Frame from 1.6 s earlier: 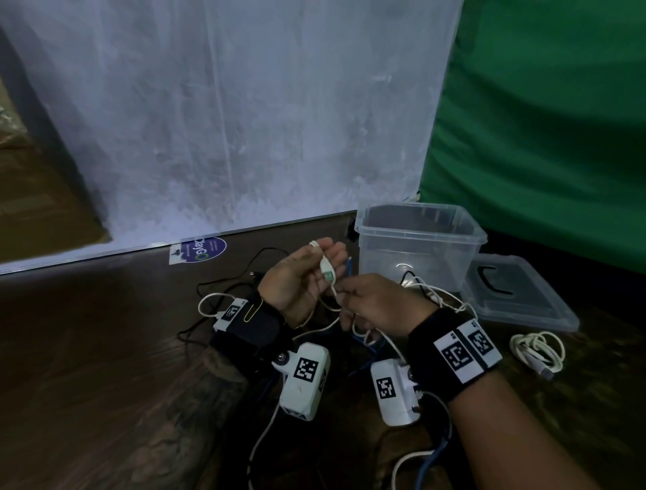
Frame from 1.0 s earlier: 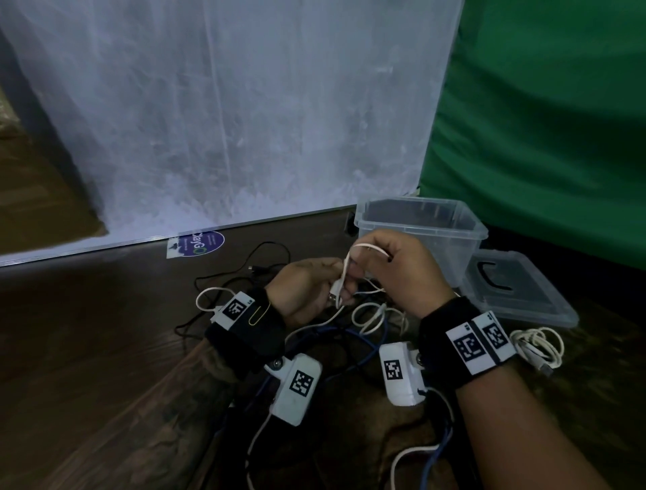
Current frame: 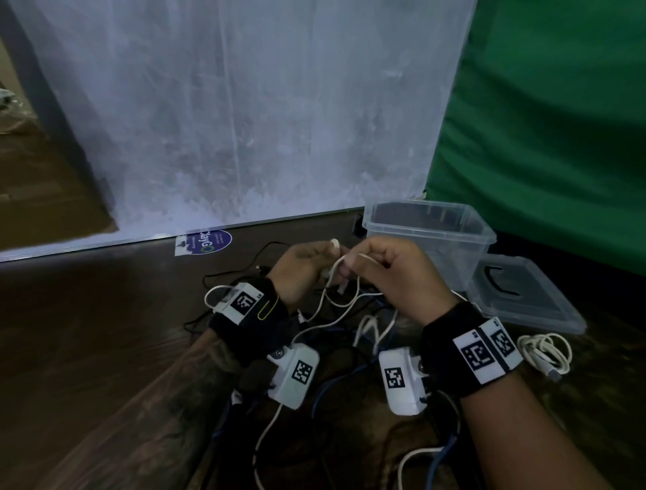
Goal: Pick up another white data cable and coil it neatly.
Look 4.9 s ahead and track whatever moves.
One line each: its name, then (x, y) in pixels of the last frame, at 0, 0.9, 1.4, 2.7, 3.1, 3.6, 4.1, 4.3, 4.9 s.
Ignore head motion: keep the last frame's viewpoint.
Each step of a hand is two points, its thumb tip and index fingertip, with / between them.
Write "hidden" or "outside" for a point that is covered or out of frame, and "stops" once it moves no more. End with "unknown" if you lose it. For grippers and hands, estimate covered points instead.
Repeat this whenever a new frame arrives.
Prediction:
white data cable: (336, 273) (314, 245) (350, 284) (333, 254) (318, 245) (338, 258) (346, 261) (357, 271) (348, 274)
left hand: (337, 250)/(348, 261) (308, 225)/(322, 222) (357, 262)/(366, 291) (322, 225)/(307, 241) (299, 218)/(289, 237) (324, 231)/(313, 252) (332, 236)/(328, 256) (349, 244)/(341, 265) (356, 263)/(350, 277)
right hand: (347, 258)/(346, 269) (325, 288)/(337, 308) (367, 241)/(369, 252) (347, 255)/(353, 276) (363, 280)/(359, 281) (356, 277)/(354, 273) (349, 267)/(351, 248) (358, 241)/(360, 254) (363, 251)/(355, 252)

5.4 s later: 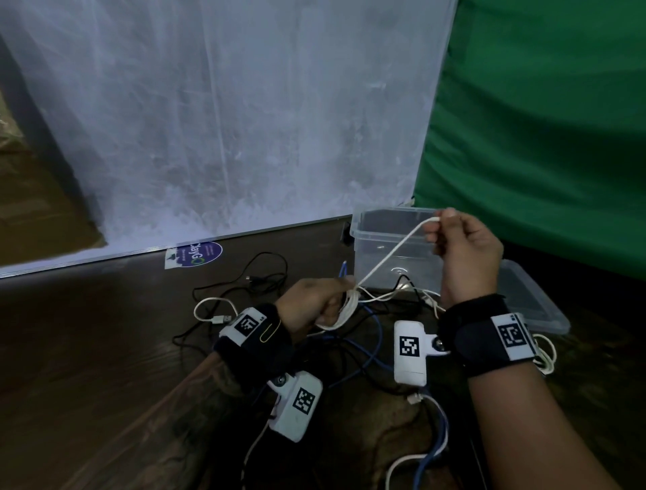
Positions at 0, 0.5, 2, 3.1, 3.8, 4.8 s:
white data cable: (348, 303) (333, 283) (344, 278) (334, 278) (340, 285) (331, 270)
left hand: (351, 278)/(330, 299) (334, 263)/(340, 271) (346, 263)/(361, 270) (342, 264)/(347, 274) (339, 272)/(347, 280) (326, 254)/(335, 262)
right hand: (450, 211)/(437, 214) (407, 243)/(402, 233) (326, 296)/(333, 253) (352, 251)/(344, 257) (411, 227)/(413, 230) (324, 284)/(326, 275)

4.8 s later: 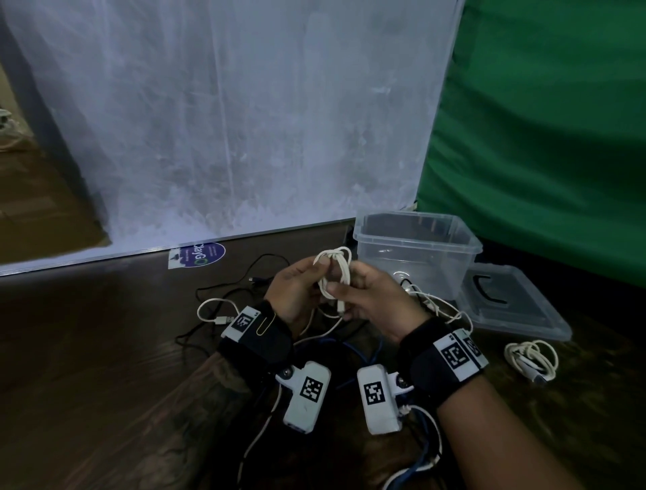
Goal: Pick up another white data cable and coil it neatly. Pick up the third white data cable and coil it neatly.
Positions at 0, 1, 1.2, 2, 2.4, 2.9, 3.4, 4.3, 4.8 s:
white data cable: (336, 273) (413, 298) (467, 325) (496, 357) (511, 373) stops
white data cable: (429, 299) (368, 301) (381, 304) (354, 254) (363, 171) (400, 77) (338, 241) (315, 277) (341, 274)
left hand: (330, 257)/(339, 265) (391, 287)/(387, 289) (352, 296)/(339, 287) (320, 212)/(333, 211) (348, 157)/(358, 145) (343, 265)/(349, 277) (310, 249)/(318, 272) (306, 256)/(307, 278) (325, 279)/(311, 306)
right hand: (328, 287)/(329, 278) (417, 293)/(426, 277) (471, 321)/(481, 308) (409, 264)/(412, 247) (322, 221)/(323, 230) (398, 90)/(388, 112) (372, 199)/(393, 157) (328, 277)/(325, 289) (376, 251)/(369, 261)

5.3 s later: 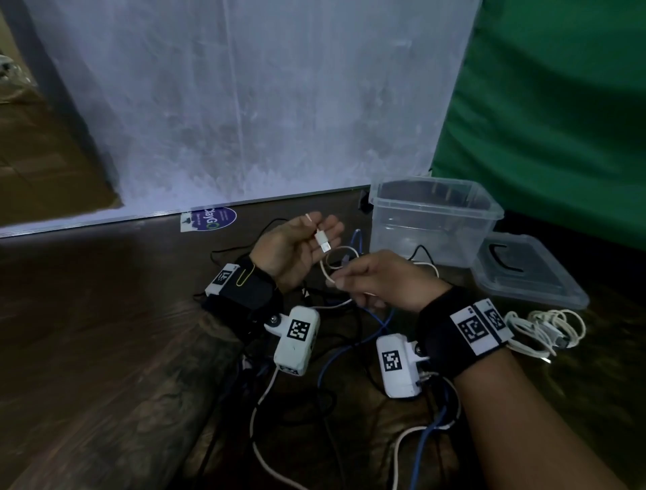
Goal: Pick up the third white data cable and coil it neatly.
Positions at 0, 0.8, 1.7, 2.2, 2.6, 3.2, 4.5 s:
white data cable: (331, 265) (348, 262) (351, 248) (340, 242) (317, 237) (350, 261) (351, 257)
left hand: (315, 225)/(322, 220) (351, 239)/(366, 240) (355, 245)/(364, 255) (337, 218)/(349, 212) (309, 215)/(323, 210) (355, 248)/(367, 260) (357, 231)/(363, 246)
right hand: (335, 280)/(330, 282) (368, 247)/(358, 246) (364, 239)/(362, 251) (363, 243)/(352, 247) (336, 276)/(322, 270) (368, 234)/(376, 227) (369, 227)/(368, 236)

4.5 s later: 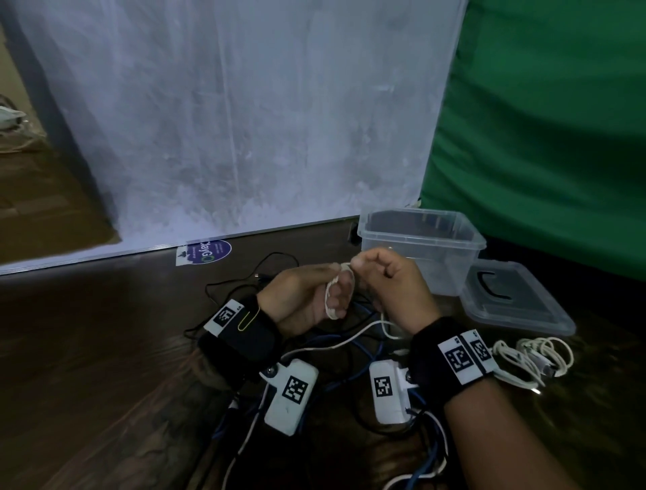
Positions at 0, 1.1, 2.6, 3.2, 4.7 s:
white data cable: (338, 291) (283, 258) (333, 276) (336, 293) (342, 290)
left hand: (342, 266)/(348, 281) (263, 236)/(272, 235) (321, 254)/(333, 269) (335, 272)/(333, 285) (345, 284)/(346, 277)
right hand: (355, 261)/(354, 270) (334, 292)/(332, 297) (347, 283)/(345, 286) (349, 257)/(346, 259) (338, 293)/(337, 259)

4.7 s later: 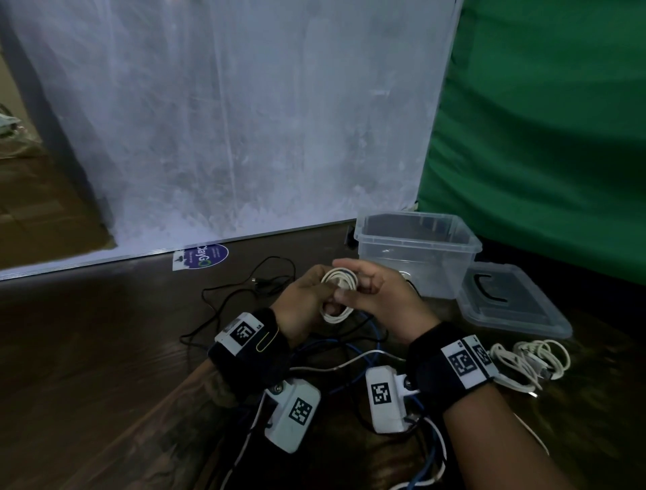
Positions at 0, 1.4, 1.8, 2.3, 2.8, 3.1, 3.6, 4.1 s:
white data cable: (339, 294) (348, 294) (337, 281) (340, 282) (334, 287) (353, 303) (342, 287) (342, 287)
left hand: (342, 288)/(343, 281) (336, 279)/(349, 276) (326, 268)/(337, 262) (330, 269)/(342, 266) (332, 269)/(334, 281) (355, 285)/(357, 294) (341, 265)/(345, 287) (337, 271)/(347, 265)
right hand: (335, 297)/(333, 263) (345, 286)/(351, 274) (344, 277)/(349, 261) (356, 271)/(351, 266) (338, 269)/(339, 260) (376, 248)/(367, 251) (377, 256)/(377, 251) (348, 274)/(345, 279)

